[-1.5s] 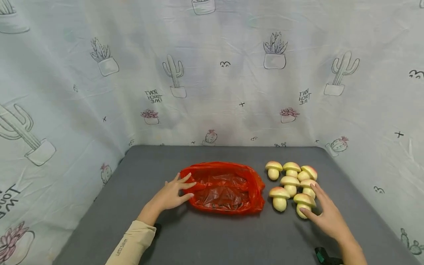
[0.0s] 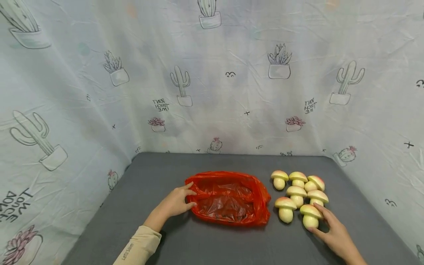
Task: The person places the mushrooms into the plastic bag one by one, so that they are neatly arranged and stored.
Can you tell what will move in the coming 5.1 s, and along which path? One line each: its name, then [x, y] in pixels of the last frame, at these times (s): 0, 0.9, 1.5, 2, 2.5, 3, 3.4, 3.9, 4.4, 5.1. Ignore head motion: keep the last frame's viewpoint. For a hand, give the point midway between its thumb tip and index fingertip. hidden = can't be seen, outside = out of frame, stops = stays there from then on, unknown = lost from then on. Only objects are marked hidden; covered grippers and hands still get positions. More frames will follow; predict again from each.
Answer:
pale yellow toy mushroom: [311, 216] [303, 205] [275, 191] [244, 183] [220, 181] [208, 186] [205, 188] stops
right hand: [309, 217] [306, 206] [275, 191] [244, 184] [218, 182] [204, 186] [201, 188] [201, 189] [203, 187] [230, 182]

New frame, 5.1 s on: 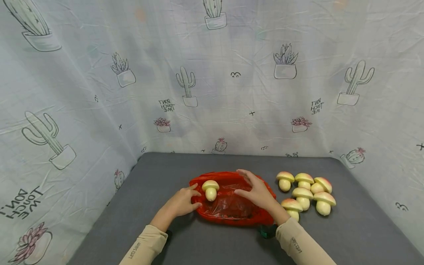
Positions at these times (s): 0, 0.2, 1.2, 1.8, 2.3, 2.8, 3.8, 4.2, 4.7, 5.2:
pale yellow toy mushroom: [292, 208] [292, 208] [291, 210] [292, 206] [280, 194] [250, 186] [226, 187] stops
right hand: [235, 182] [249, 183] [288, 208] [289, 205] [279, 192] [248, 185] [223, 185] [224, 187] [227, 183] [247, 178]

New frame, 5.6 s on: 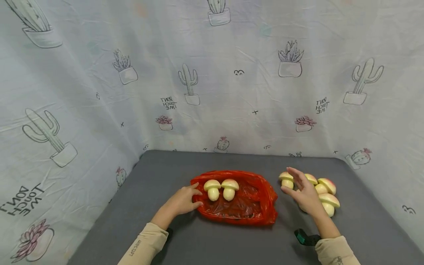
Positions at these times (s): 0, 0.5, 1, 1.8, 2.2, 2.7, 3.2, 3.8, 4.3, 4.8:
pale yellow toy mushroom: [329, 204] [329, 204] [327, 204] [328, 204] [331, 201] [312, 188] [276, 184] [248, 185] [245, 187] [243, 189]
right hand: [285, 179] [325, 190] [326, 197] [329, 201] [332, 198] [314, 188] [278, 184] [247, 184] [243, 185] [242, 188]

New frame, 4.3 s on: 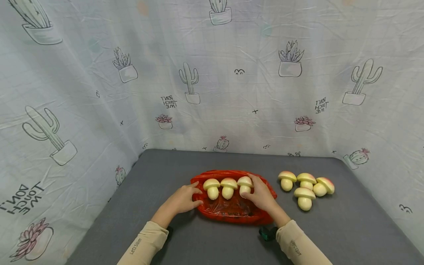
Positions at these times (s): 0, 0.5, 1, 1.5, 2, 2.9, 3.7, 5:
pale yellow toy mushroom: [305, 198] [305, 198] [305, 198] [305, 198] [305, 198] [304, 197] [277, 185] [261, 188]
right hand: [243, 185] [242, 188] [246, 183] [270, 181] [303, 188] [303, 198] [277, 184] [259, 188]

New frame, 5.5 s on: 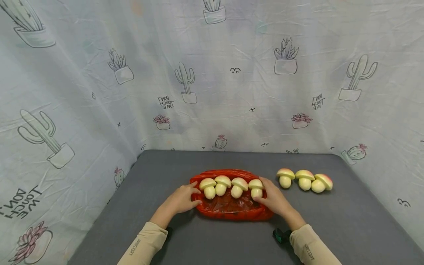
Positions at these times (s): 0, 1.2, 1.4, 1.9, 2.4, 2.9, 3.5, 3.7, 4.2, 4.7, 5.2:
pale yellow toy mushroom: [321, 183] [321, 183] [321, 183] [320, 182] [322, 182] [325, 181] [286, 176] [270, 179] [228, 190] [218, 200] [217, 203]
right hand: [255, 189] [313, 175] [323, 178] [324, 182] [326, 182] [328, 181] [287, 176] [270, 180] [227, 191] [215, 199] [215, 202]

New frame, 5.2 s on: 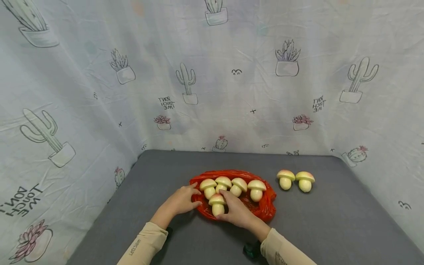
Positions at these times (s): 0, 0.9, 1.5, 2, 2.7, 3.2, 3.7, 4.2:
pale yellow toy mushroom: [305, 181] [305, 181] [305, 181] [304, 181] [306, 182] [301, 180] [266, 186] [239, 200]
right hand: [215, 204] [266, 176] [301, 170] [305, 179] [306, 181] [301, 180] [265, 187] [236, 200]

